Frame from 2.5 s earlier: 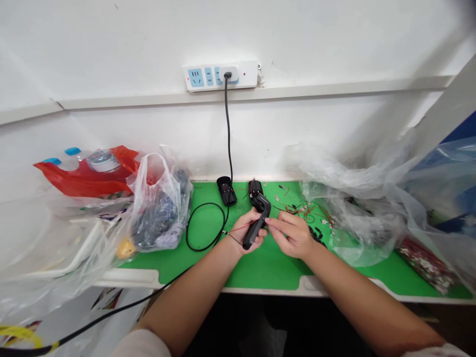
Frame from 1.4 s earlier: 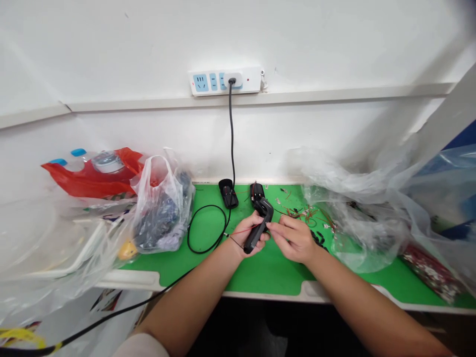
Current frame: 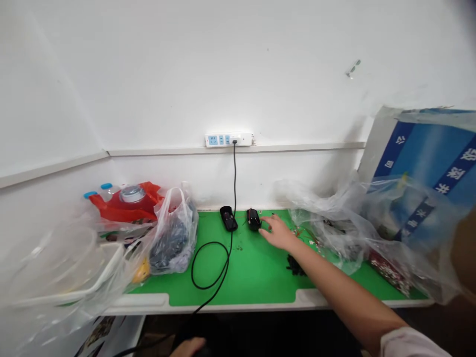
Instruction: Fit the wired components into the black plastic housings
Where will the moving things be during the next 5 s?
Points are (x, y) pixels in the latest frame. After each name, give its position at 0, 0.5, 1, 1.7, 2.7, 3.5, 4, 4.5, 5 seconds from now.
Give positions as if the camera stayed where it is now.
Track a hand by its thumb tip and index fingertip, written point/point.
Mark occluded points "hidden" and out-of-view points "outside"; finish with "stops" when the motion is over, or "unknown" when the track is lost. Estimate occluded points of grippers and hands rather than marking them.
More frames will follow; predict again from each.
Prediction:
black plastic housing with wires: (253, 219) (257, 222) (291, 231) (261, 220) (258, 227) (265, 235) stops
right hand: (261, 229)/(260, 218) (257, 229)/(264, 229) (306, 228)/(301, 223) (278, 242)/(276, 242) (277, 246)/(278, 252) (291, 257)/(295, 264) (281, 231)/(282, 234) (275, 227)/(271, 225) (274, 226)/(274, 224)

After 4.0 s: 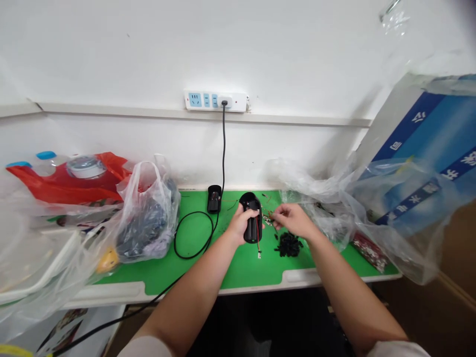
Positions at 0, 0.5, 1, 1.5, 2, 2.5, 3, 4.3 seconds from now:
black plastic housing with wires: (251, 217) (249, 214) (251, 215) (253, 216) (253, 216) (254, 217) (250, 215) (262, 217)
left hand: (258, 212)/(252, 206) (255, 209)/(249, 203) (259, 210)/(250, 203) (261, 213)/(251, 198) (261, 212)/(252, 200) (262, 213)/(251, 197) (255, 212)/(247, 195) (272, 225)/(269, 211)
right hand: (271, 216)/(273, 218) (267, 211)/(262, 209) (266, 210)/(264, 208) (265, 213)/(264, 211) (267, 213)/(264, 210) (265, 214)/(264, 212) (258, 215)/(257, 223) (267, 208)/(261, 197)

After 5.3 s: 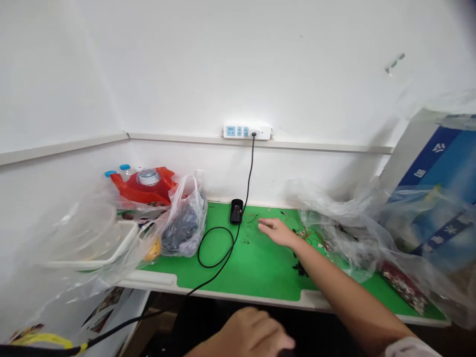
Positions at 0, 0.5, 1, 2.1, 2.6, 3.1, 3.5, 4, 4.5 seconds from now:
black plastic housing with wires: (236, 211) (237, 213) (260, 208) (279, 224) (274, 228) (271, 228) (273, 229) (271, 229) (269, 229)
right hand: (259, 226)/(255, 223) (226, 228)/(239, 211) (257, 224)/(267, 211) (305, 227)/(303, 233) (299, 238)/(295, 234) unknown

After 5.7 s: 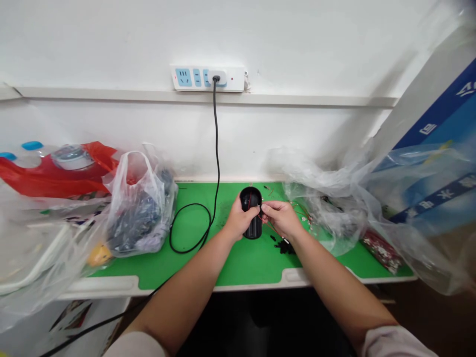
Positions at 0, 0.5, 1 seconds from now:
right hand: (262, 207)/(261, 211) (259, 215)/(254, 220) (259, 212)/(253, 214)

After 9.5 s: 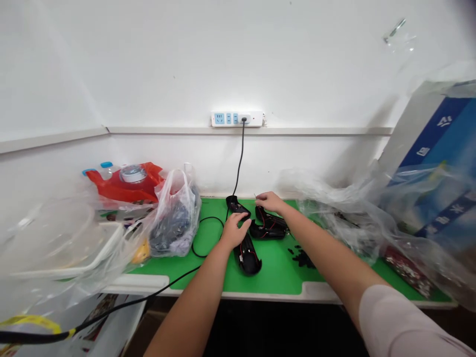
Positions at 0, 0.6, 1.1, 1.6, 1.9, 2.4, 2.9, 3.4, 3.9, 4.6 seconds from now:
left hand: (250, 221)/(250, 215) (247, 214)/(248, 206) (253, 213)/(254, 209) (254, 213)/(257, 212) (254, 213)/(257, 213) (256, 210)/(259, 207) (247, 205)/(249, 204) (248, 204)/(250, 203) (250, 202)/(248, 199) (253, 198)/(250, 196)
right hand: (257, 204)/(256, 202) (258, 202)/(258, 202) (263, 206)/(265, 203) (261, 206)/(270, 200) (258, 211)/(261, 204) (260, 210)/(257, 208) (262, 209)/(257, 207) (263, 210)/(259, 206) (263, 205)/(259, 203) (260, 204)/(256, 203)

